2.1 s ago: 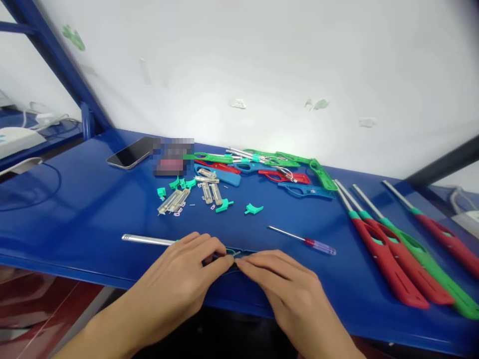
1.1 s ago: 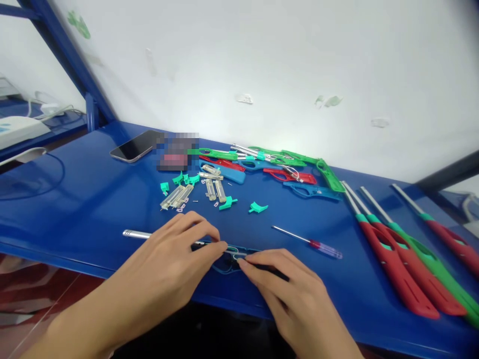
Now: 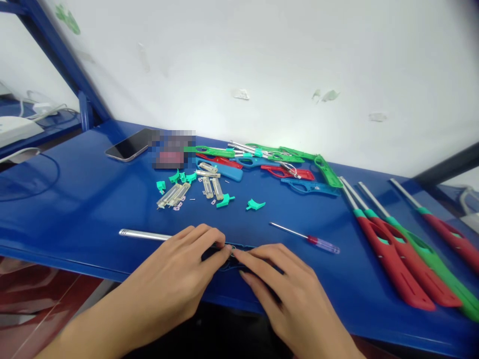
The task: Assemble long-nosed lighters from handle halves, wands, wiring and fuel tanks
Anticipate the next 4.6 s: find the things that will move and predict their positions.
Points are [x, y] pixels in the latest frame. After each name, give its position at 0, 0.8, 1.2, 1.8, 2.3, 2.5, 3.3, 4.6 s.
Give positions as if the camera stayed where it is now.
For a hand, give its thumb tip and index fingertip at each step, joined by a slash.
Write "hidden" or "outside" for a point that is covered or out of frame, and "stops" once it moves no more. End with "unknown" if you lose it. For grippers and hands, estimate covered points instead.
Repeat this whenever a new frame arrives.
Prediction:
left hand: [202, 256]/[229, 258] [196, 245]/[210, 248] [195, 246]/[210, 252] [194, 247]/[215, 249] [192, 245]/[216, 250] [196, 244]/[214, 250] [191, 246]/[216, 242] [194, 238]/[219, 246]

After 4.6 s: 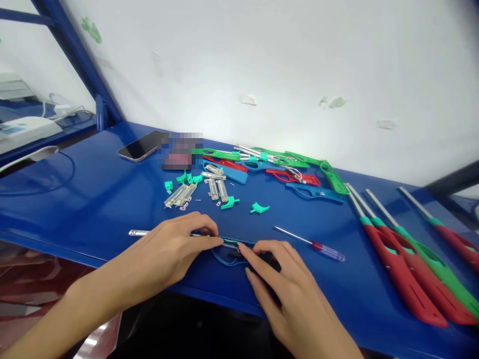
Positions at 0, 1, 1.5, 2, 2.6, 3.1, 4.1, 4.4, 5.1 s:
partly assembled blue lighter with metal wand: [227, 248] [224, 245] [221, 246] [221, 245] [224, 245] [223, 245] [234, 246] [235, 245] [240, 243]
left hand: [200, 237]/[224, 247] [196, 236]/[214, 234] [199, 235]/[208, 244] [197, 233]/[205, 247] [179, 233]/[214, 240] [189, 233]/[210, 244] [226, 254]/[236, 256] [227, 248]/[236, 257] [238, 246]/[241, 255]
right hand: [255, 271]/[236, 245] [258, 267]/[240, 244] [257, 267]/[238, 250] [267, 266]/[237, 252] [274, 263]/[240, 251] [272, 262]/[239, 251] [264, 259]/[246, 236] [264, 258]/[247, 236] [258, 250]/[252, 248]

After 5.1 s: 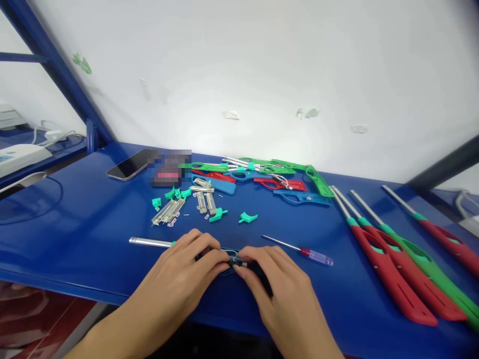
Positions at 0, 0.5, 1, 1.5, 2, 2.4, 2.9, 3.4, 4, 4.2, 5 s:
partly assembled blue lighter with metal wand: [226, 257] [220, 258] [216, 260] [218, 255] [224, 257] stops
green plastic trigger: [248, 218] [247, 218] [217, 219] [213, 239] [226, 252] [226, 258] [232, 257] [228, 259] stops
left hand: [222, 260]/[228, 269] [250, 221]/[257, 207] [215, 220]/[220, 211] [209, 234]/[212, 235] [215, 250]/[231, 252] [218, 255]/[231, 255] [217, 256]/[236, 255] [202, 252]/[229, 254] [208, 255]/[228, 257] [210, 253]/[228, 258] [213, 251]/[227, 256]
right hand: [242, 263]/[238, 261] [241, 259]/[239, 267] [242, 264]/[241, 265] [243, 258]/[237, 260] [252, 251]/[240, 251] [251, 252]/[238, 254] [248, 258]/[240, 253] [247, 261]/[239, 253] [246, 263]/[241, 265] [247, 263]/[240, 267] [251, 262]/[243, 265]

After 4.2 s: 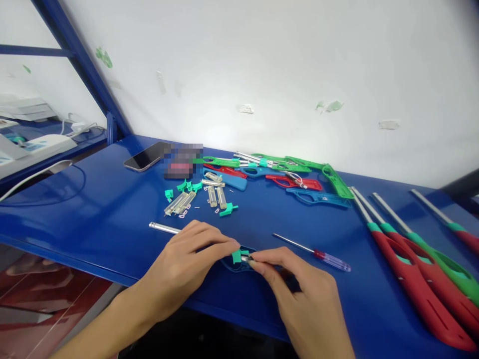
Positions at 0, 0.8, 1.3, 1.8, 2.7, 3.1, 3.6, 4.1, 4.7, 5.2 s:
green plastic trigger: [238, 256] [238, 255] [238, 255] [237, 256] [237, 261] [237, 262] [237, 264] stops
right hand: [257, 259]/[250, 263] [261, 259]/[254, 261] [263, 260]/[254, 260] [264, 260]/[255, 263] [261, 263]/[253, 271] [264, 264]/[251, 271] [266, 265]/[250, 271] [267, 268]/[251, 272] [272, 270]/[257, 279] [261, 263]/[256, 262]

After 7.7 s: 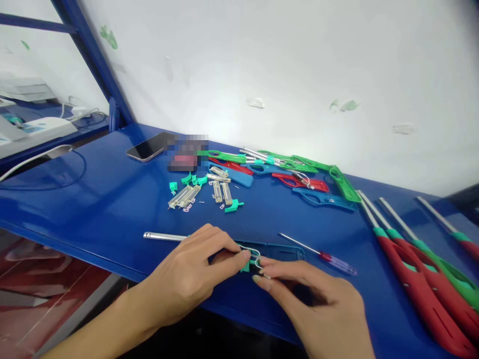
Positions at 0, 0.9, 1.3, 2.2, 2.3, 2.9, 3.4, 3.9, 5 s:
partly assembled blue lighter with metal wand: [241, 248] [241, 248] [240, 248] [242, 249] [242, 249] [244, 249] [244, 250] [245, 252] [237, 260]
left hand: [237, 257]/[249, 258] [225, 244]/[249, 258] [225, 245]/[250, 260] [225, 247]/[250, 261] [226, 249]/[249, 262] [225, 251]/[249, 262] [227, 253]/[251, 262] [227, 258]/[252, 264] [229, 258]/[252, 261]
right hand: [259, 272]/[260, 277] [259, 271]/[260, 276] [258, 274]/[260, 281] [257, 278]/[262, 283] [257, 275]/[261, 280] [257, 278]/[265, 282] [258, 277]/[264, 283] [258, 286]/[271, 288] [263, 269]/[265, 274]

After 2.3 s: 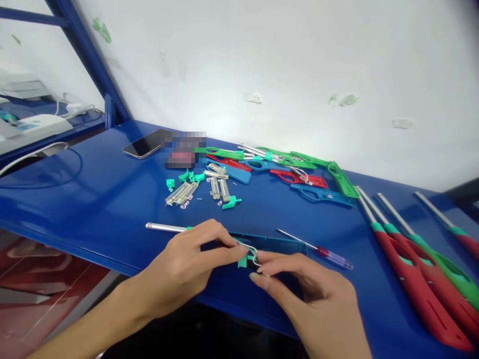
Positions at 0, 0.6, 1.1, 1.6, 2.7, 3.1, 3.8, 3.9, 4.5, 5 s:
partly assembled blue lighter with metal wand: [239, 244] [240, 245] [241, 245] [241, 248] [234, 255] stops
left hand: [223, 244]/[246, 257] [222, 246]/[245, 257] [223, 248]/[247, 257] [224, 254]/[249, 259] [226, 254]/[248, 256] [229, 253]/[249, 254] [215, 250]/[222, 257] [211, 251]/[223, 258] [223, 251]/[229, 254] [218, 247]/[228, 255]
right hand: [254, 269]/[257, 275] [254, 273]/[261, 277] [255, 272]/[260, 278] [254, 280]/[267, 282] [259, 264]/[261, 269] [265, 254]/[263, 263] [262, 256]/[263, 260] [258, 258]/[262, 260] [252, 261]/[249, 247] [253, 260]/[244, 252]

